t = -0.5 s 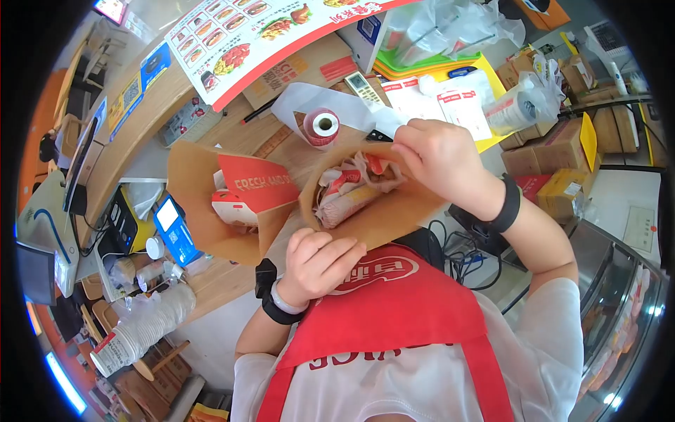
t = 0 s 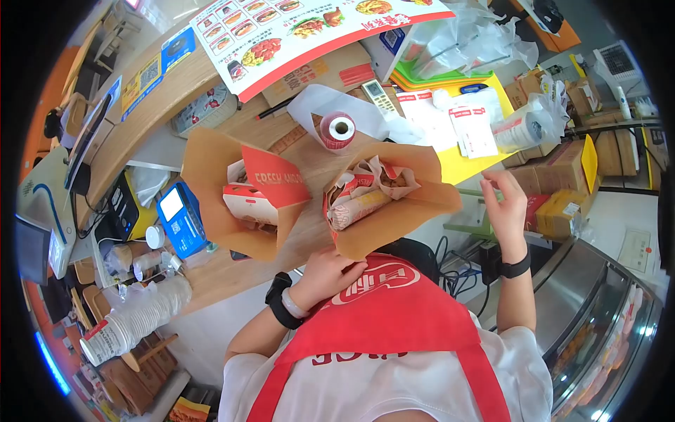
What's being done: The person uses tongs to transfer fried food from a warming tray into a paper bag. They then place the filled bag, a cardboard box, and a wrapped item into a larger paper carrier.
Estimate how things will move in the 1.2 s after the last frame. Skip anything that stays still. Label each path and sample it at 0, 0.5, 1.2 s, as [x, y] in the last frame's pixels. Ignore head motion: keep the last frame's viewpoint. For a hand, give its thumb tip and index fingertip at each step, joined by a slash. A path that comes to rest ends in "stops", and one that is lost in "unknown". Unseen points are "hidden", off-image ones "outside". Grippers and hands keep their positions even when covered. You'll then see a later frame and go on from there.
left hand: [364, 267]/[362, 261] [371, 259]/[369, 254] [371, 260]/[370, 250]
right hand: [486, 183]/[486, 174] [464, 224]/[466, 219] [397, 266]/[397, 256]

